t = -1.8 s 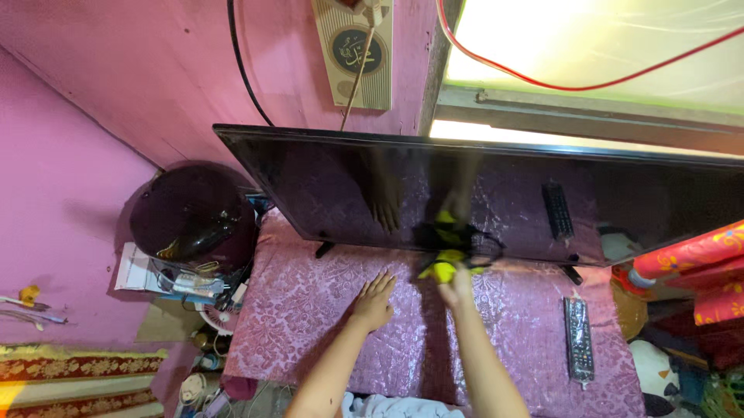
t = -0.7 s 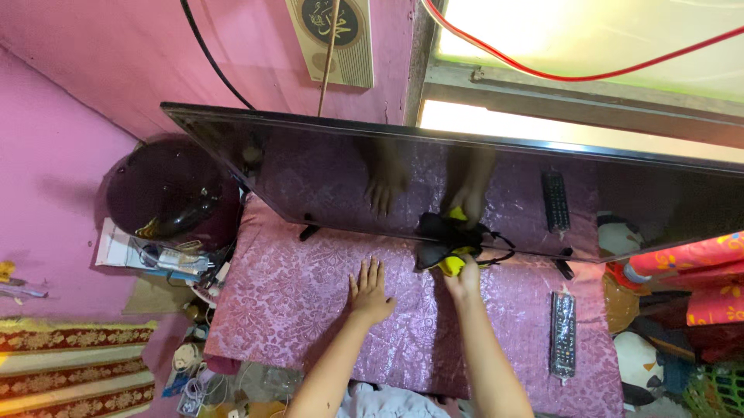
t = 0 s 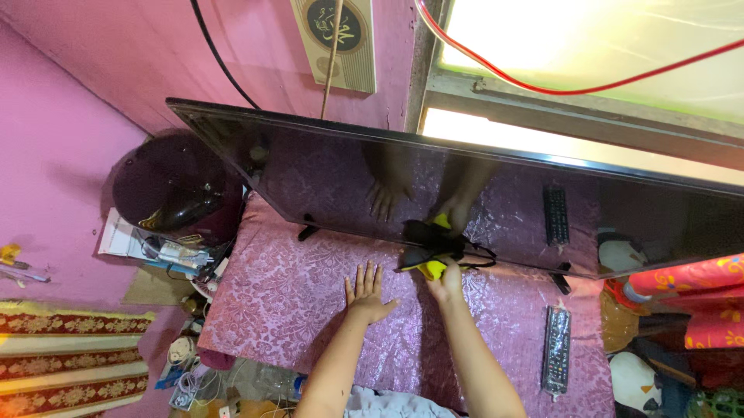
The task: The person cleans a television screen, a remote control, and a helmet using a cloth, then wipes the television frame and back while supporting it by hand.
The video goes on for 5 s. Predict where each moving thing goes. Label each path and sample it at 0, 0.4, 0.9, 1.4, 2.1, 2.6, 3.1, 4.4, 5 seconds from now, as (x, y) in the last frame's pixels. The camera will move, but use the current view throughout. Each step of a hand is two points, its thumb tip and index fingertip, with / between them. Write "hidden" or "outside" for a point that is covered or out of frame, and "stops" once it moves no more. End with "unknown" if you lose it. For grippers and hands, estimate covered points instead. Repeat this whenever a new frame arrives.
yellow and gray cleaning cloth: (428, 264) (428, 262) (428, 263) (457, 267) (445, 262) (609, 219) (674, 214) outside outside
left hand: (399, 301)/(378, 264) (399, 302)/(378, 263) (400, 302)/(379, 263) (400, 302)/(379, 263) (397, 303)/(376, 264) (397, 304)/(377, 265) (397, 303)/(376, 264) (463, 161)/(470, 104) (474, 157)/(471, 102)
right hand: (439, 255)/(433, 247) (441, 253)/(432, 243) (440, 254)/(432, 247) (473, 260)/(463, 249) (464, 256)/(460, 252) (498, 217)/(533, 205) (578, 206)/(650, 184) (676, 173)/(674, 171) (730, 187)/outside

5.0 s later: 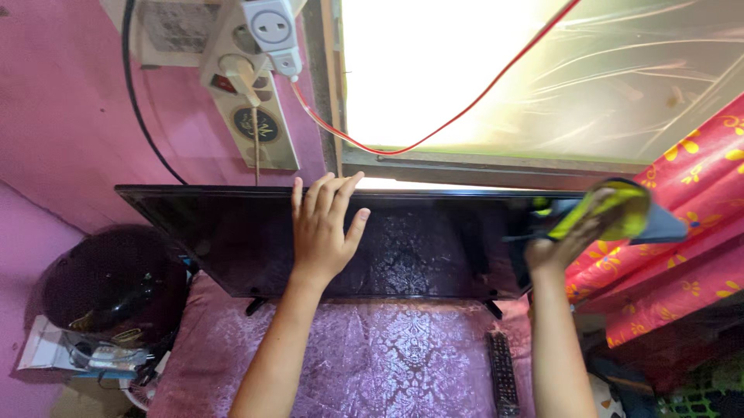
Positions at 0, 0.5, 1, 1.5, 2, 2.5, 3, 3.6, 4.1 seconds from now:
yellow and gray cleaning cloth: (610, 216) (607, 234) (612, 232) (616, 230) (625, 217) (620, 223) (645, 200) (609, 221) (435, 323)
left hand: (368, 208)/(358, 172) (458, 212)/(453, 172) (506, 216)/(510, 180) (504, 212)/(510, 178) (502, 214)/(507, 178) (502, 213)/(507, 178) (501, 215)/(506, 181) (489, 222)/(505, 183) (368, 342)/(372, 311)
right hand: (560, 210)/(597, 193) (559, 228)/(614, 224) (558, 229)/(615, 227) (576, 226)/(620, 214) (582, 219)/(624, 199) (568, 232)/(616, 210) (591, 206)/(638, 182) (553, 221)/(601, 206) (429, 347)/(425, 315)

